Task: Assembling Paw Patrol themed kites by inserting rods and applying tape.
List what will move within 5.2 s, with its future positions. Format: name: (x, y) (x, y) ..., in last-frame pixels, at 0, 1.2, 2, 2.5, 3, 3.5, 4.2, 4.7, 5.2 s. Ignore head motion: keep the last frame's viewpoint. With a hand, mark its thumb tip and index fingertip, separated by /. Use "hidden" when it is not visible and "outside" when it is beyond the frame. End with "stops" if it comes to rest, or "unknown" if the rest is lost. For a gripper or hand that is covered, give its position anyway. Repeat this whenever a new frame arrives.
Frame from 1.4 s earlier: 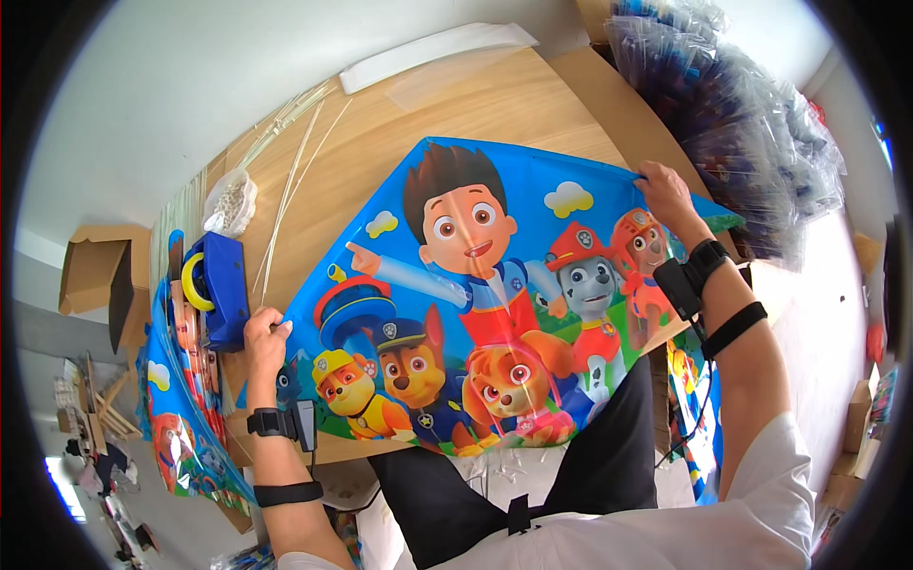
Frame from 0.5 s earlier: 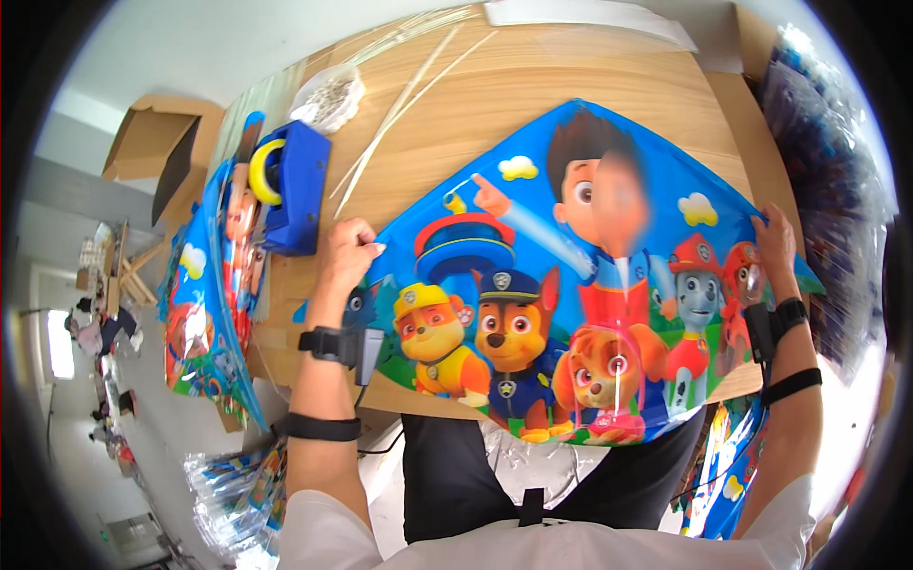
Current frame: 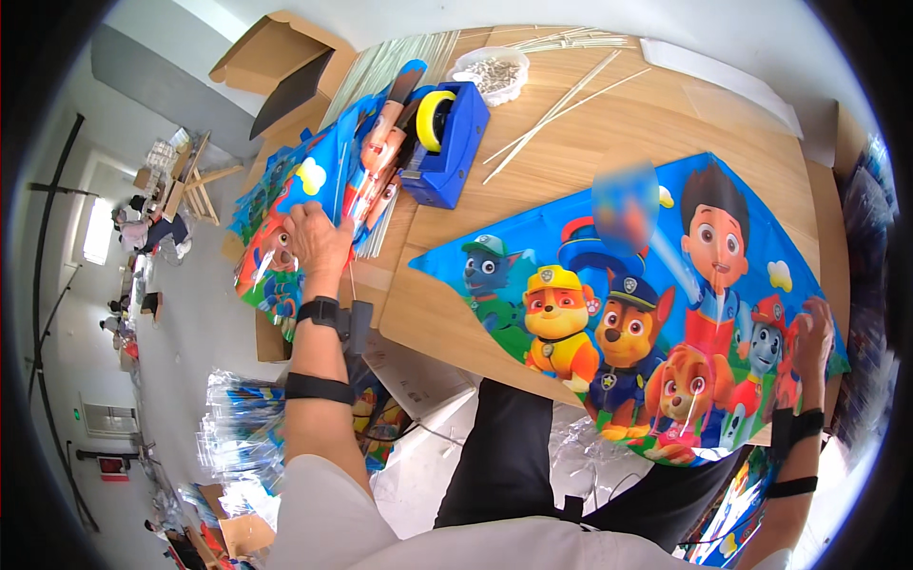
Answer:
blue Paw Patrol kite: (685, 306) (679, 341) (679, 341) (679, 341) hidden hidden hidden hidden hidden
blue Paw Patrol kite: (321, 199) (308, 250) outside hidden (750, 434) (730, 337) (693, 322) (700, 394) (700, 394)
blue Paw Patrol kite: hidden (320, 196) (320, 196) (320, 196) (320, 196) (320, 196) (325, 185) (439, 259) (653, 418)
left hand: (337, 216)/(320, 208) (362, 254)/(350, 257) (279, 451)/(280, 438) (534, 454)/(554, 382) (559, 264)/(557, 251) (574, 208)/(568, 201) (338, 208)/(329, 206) (475, 406)/(469, 404) (603, 374)/(602, 348)
right hand: (805, 315)/(809, 305) (640, 403)/(644, 396) (836, 422)/(845, 419) unknown

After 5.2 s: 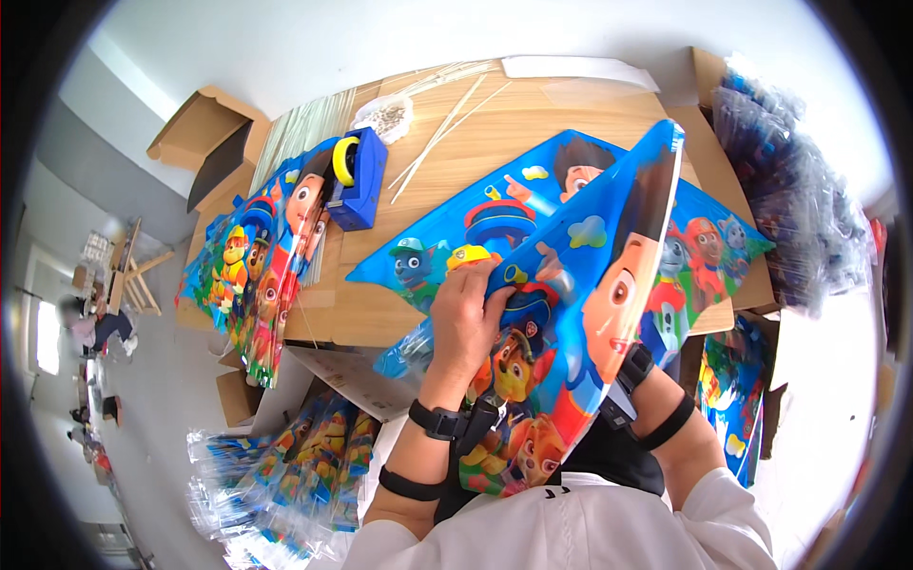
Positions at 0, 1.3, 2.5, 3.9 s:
blue Paw Patrol kite: (571, 321) (630, 288) (589, 244) (639, 370)
blue Paw Patrol kite: (271, 256) (271, 256) (271, 256) (531, 331)
left hand: (507, 288)/(496, 264) (571, 292)/(559, 275) (455, 213)/(448, 203) (490, 302)/(477, 267)
right hand: (553, 289)/(547, 261) (627, 229)/(585, 198) (694, 197)/(692, 189) (551, 293)/(543, 284)

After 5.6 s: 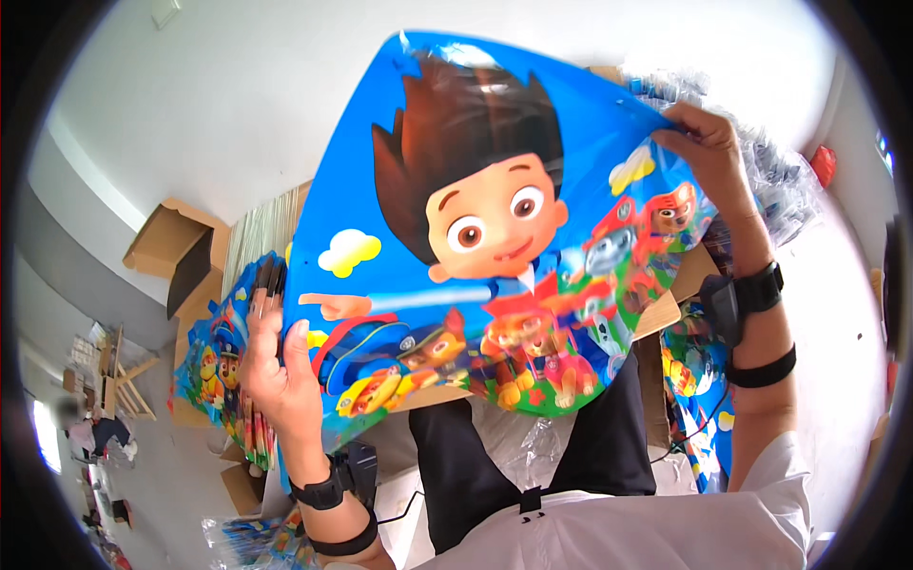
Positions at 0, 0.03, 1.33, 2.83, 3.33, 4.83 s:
blue Paw Patrol kite: (499, 264) (508, 266) (514, 332) (477, 345) (496, 342) (507, 331)
left hand: (297, 325)/(284, 316) (302, 322)/(290, 313) (400, 322)/(395, 313) (396, 417)/(395, 414) (404, 417)/(401, 410) (326, 354)/(328, 340)
right hand: (656, 140)/(663, 136) (656, 142)/(662, 138) (561, 239)/(557, 226) (361, 382)/(388, 405) (381, 399)/(393, 412) (557, 417)/(539, 407)

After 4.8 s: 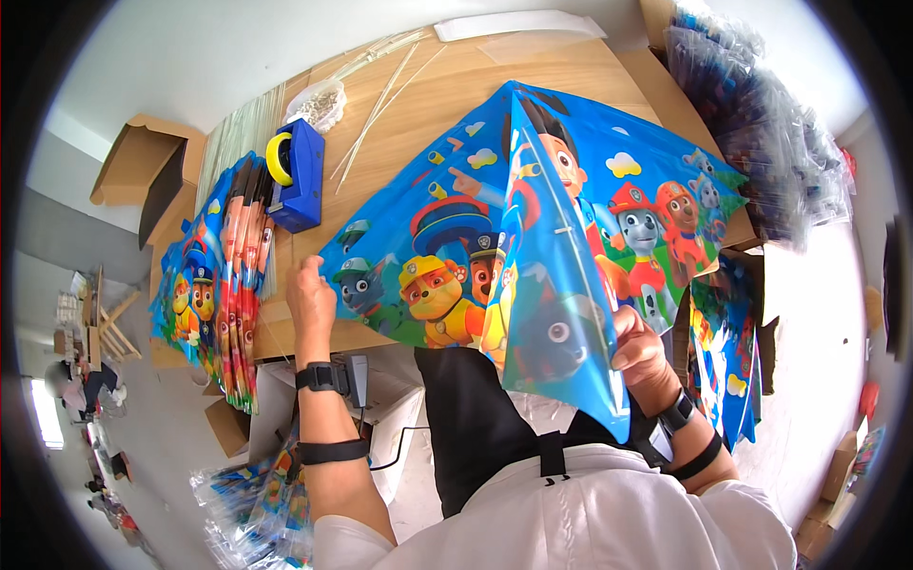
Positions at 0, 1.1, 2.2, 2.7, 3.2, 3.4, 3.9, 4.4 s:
blue Paw Patrol kite: (578, 256) (630, 281) (668, 278) (736, 180) (793, 160) (697, 187) (652, 230) (645, 247)
blue Paw Patrol kite: (435, 278) (473, 293) (520, 287) (499, 210) outside (399, 186) (423, 270) (428, 278)
left hand: (317, 272)/(319, 254) (415, 248)/(395, 240) (547, 151)/(531, 130) outside outside (492, 281)/(494, 263) (533, 322)/(534, 307) (530, 329)/(540, 318)
right hand: (618, 368)/(598, 354) (786, 327)/(778, 335) (820, 289)/(811, 295) unknown

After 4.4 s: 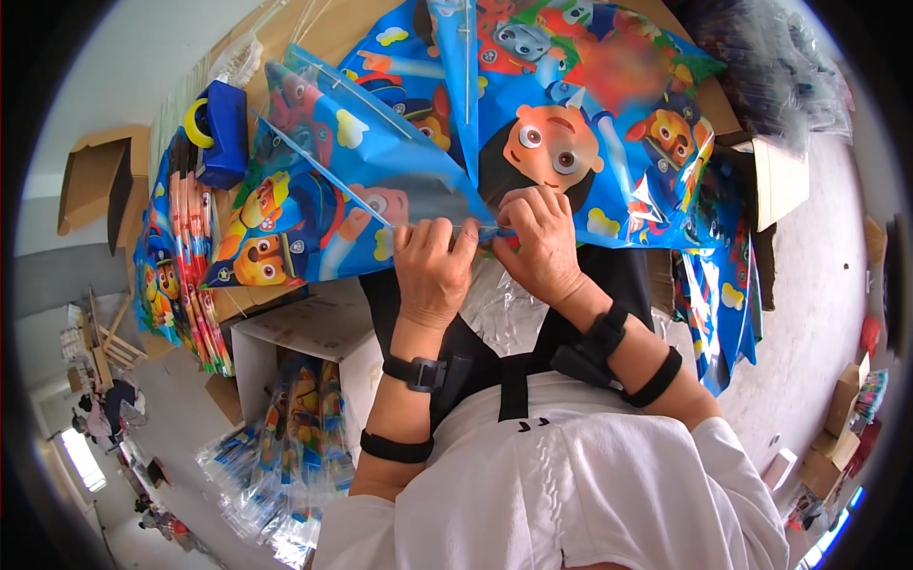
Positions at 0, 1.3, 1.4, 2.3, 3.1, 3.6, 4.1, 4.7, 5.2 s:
blue Paw Patrol kite: (592, 128) (602, 136) (601, 134) (611, 121) (621, 115) (623, 116) (621, 120) (621, 123) (642, 104)
blue Paw Patrol kite: (335, 199) (330, 196) (327, 189) (340, 172) (333, 147) (334, 131) (342, 117) (374, 77) (338, 121)
left hand: (463, 238)/(471, 223) (459, 255)/(471, 242) (463, 255)/(472, 242) (493, 189)/(475, 146) (430, 177)/(421, 128) (453, 142)/(450, 127) (442, 135)/(442, 130) (428, 120)/(423, 114) (374, 167)/(343, 119)
right hand: (503, 239)/(510, 220) (510, 244)/(502, 242) (507, 240)/(500, 240) (502, 164)/(497, 162) (470, 173)/(464, 159) (483, 137)/(470, 131) (457, 150)/(449, 141) (444, 137)/(432, 128) (490, 71)/(482, 73)

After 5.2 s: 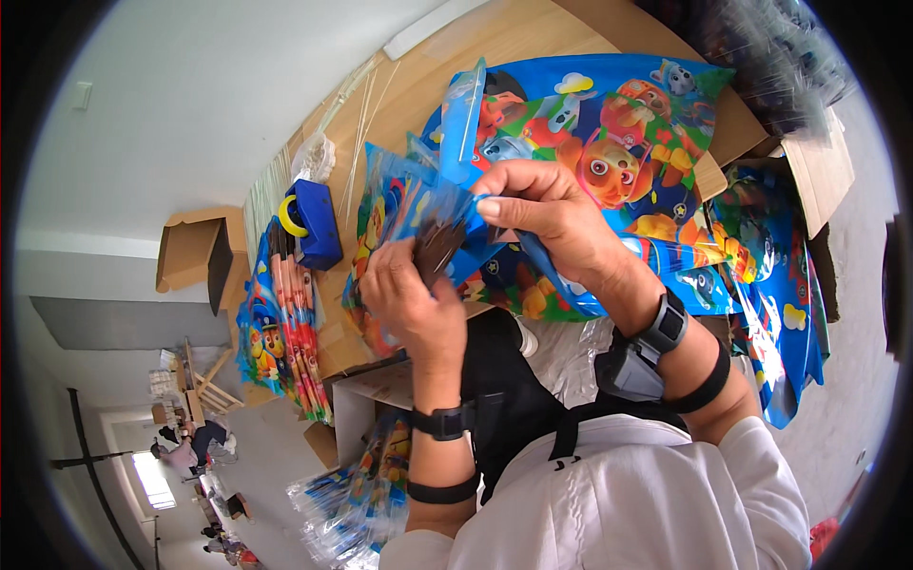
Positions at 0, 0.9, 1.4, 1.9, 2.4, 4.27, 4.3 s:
blue Paw Patrol kite: (606, 185) (631, 186) (633, 201) (630, 202) (626, 200) (629, 217) (631, 213)
blue Paw Patrol kite: (399, 235) (469, 359) (503, 371) (501, 377) (499, 372) (516, 377) (518, 378)
left hand: (432, 265)/(402, 235) (427, 310)/(419, 294) (473, 240)/(468, 232) (466, 226)/(465, 239) (457, 219)/(451, 228) (539, 279)/(539, 271) (542, 290)/(540, 279)
right hand: (481, 199)/(478, 200) (518, 184)/(522, 200) (499, 226)/(507, 228) (491, 241)/(488, 228) (482, 232)/(492, 239) (569, 277)/(552, 275) (571, 278)/(555, 276)

